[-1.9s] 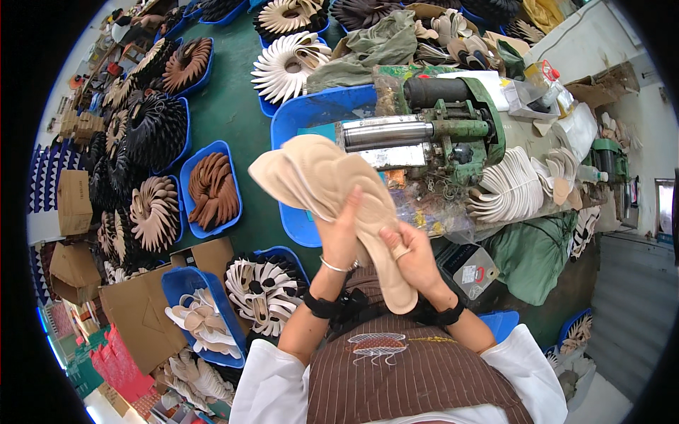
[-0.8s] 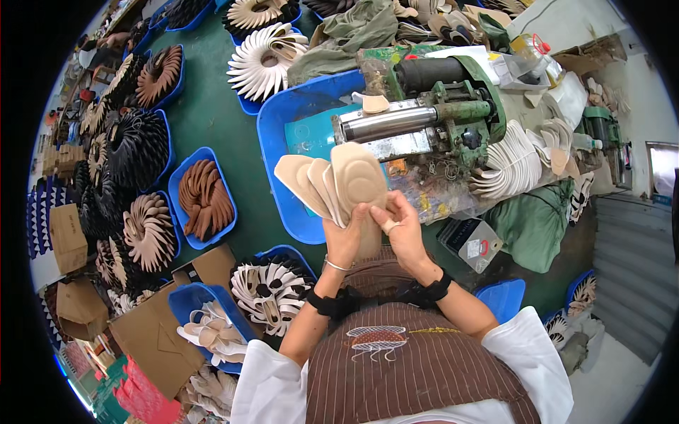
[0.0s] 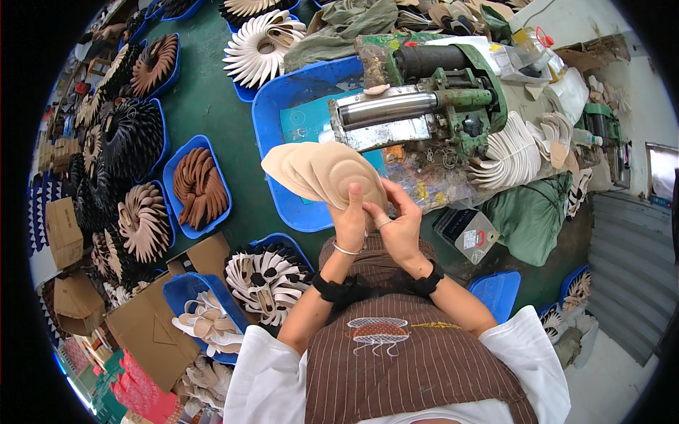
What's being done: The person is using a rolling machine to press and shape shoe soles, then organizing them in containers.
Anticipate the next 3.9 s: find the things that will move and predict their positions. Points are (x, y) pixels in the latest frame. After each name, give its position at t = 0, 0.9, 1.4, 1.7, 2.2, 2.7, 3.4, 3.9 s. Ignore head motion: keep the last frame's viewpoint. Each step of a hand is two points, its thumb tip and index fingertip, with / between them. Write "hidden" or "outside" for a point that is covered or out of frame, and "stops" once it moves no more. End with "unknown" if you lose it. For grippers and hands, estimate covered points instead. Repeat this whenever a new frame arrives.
fanned bunch of beige insoles: (329, 178) (348, 189) hidden hidden hidden hidden hidden hidden
small tied bundle of beige and white insoles: (554, 138) (554, 138) (554, 138) (554, 138) (547, 138) (580, 111) (561, 128) (566, 134)
left hand: (349, 183)/(354, 170) (356, 201)/(354, 178) (377, 201)/(365, 176) (397, 206)/(394, 190) (486, 202)/(479, 191) (570, 151)/(557, 128) (541, 133)/(528, 131) (559, 154)/(550, 130)
right hand: (367, 202)/(376, 179) (400, 144)/(398, 140) (387, 158)/(387, 158) (511, 179)/(508, 175) (551, 142)/(550, 150) (574, 135)/(591, 128) (587, 150)/(568, 126) (581, 146)/(567, 127)

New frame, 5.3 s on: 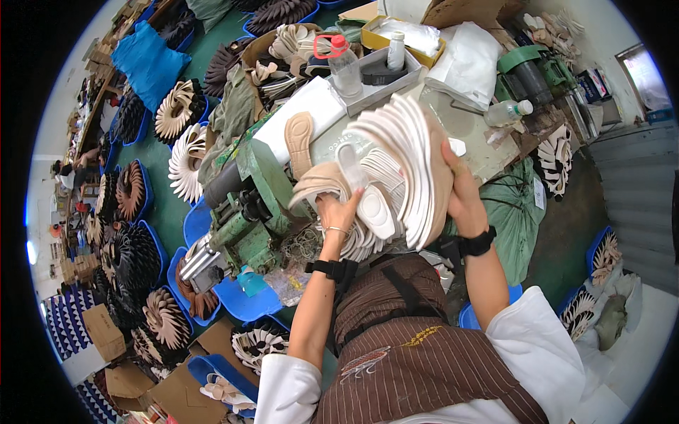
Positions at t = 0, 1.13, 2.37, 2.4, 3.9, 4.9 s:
small tied bundle of beige and white insoles: (348, 196) (368, 206) stops
fanned bunch of beige insoles: (414, 164) (207, 329) (203, 315) (203, 316) (206, 313) (214, 309)
left hand: (355, 192)/(325, 190) (217, 337)/(216, 316) (218, 320)/(215, 307) (217, 321)/(214, 307) (205, 310)/(219, 303) (209, 309)/(217, 297)
right hand: (446, 143)/(420, 140) (234, 324)/(227, 311) (237, 285)/(240, 281) (239, 277)/(242, 274) (243, 278)/(244, 271) (229, 276)/(233, 267)

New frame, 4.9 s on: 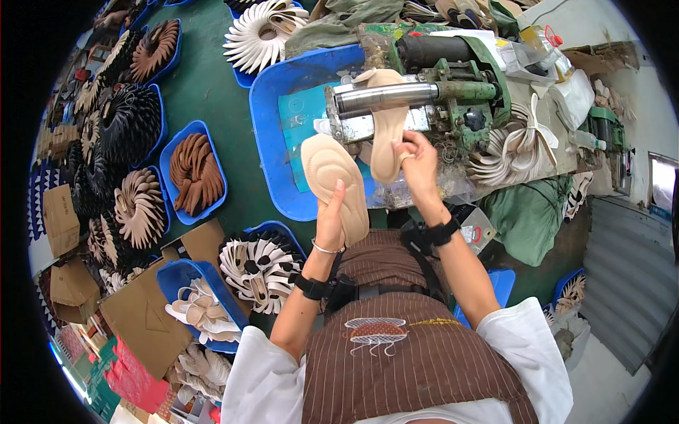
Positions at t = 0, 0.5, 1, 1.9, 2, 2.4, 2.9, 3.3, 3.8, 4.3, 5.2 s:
small tied bundle of beige and white insoles: (520, 144) (520, 144) (520, 144) (545, 146) (547, 150) (564, 158) (543, 115) stops
large bundle of white-edged insoles: (488, 162) (488, 162) (488, 162) (488, 162) (488, 162) (488, 162) (488, 162) (499, 149) (494, 147) (498, 157) (495, 162)
left hand: (335, 179)/(344, 168) (333, 192)/(319, 177) (499, 153)/(482, 146) (547, 129)/(537, 120) (546, 128)/(538, 127) (554, 111)/(553, 117) (542, 111)/(531, 110) (493, 155)/(479, 132) (511, 145)/(509, 121) (474, 154)/(469, 153) (521, 162)/(525, 143)
right hand: (394, 141)/(395, 135) (375, 175)/(370, 167) (536, 156)/(542, 152) (564, 167)/(556, 159) (568, 180)/(559, 171) (589, 217)/(578, 198) (565, 142)/(559, 128) (544, 128)/(554, 117) (512, 163)/(526, 136) (531, 177)/(549, 152) (511, 155)/(535, 149)

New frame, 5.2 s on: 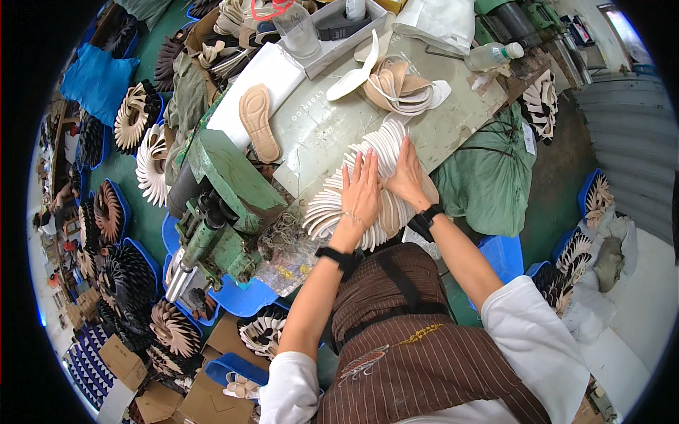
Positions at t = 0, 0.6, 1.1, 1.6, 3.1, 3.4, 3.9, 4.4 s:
large bundle of white-edged insoles: (366, 188) (367, 191) (360, 200) (363, 200) (309, 210) stops
thick stack of beige insoles: hidden hidden (445, 138) (455, 140) (181, 355) (187, 350) (193, 345) (196, 340)
small bunch of beige insoles: hidden hidden hidden hidden hidden hidden (203, 355) (221, 294)
left hand: (381, 184)/(372, 158) (372, 198)/(379, 190) (373, 195)/(384, 187) (394, 203)/(392, 189) (196, 379)/(181, 345) (213, 372)/(184, 335) (205, 357)/(201, 333) (189, 351)/(189, 334)
right hand: (373, 174)/(410, 136) (382, 170)/(421, 138) (426, 136)/(489, 136) (475, 125)/(490, 136) (209, 374)/(196, 357) (210, 368)/(196, 356) (205, 363)/(196, 337) (228, 297)/(221, 280)

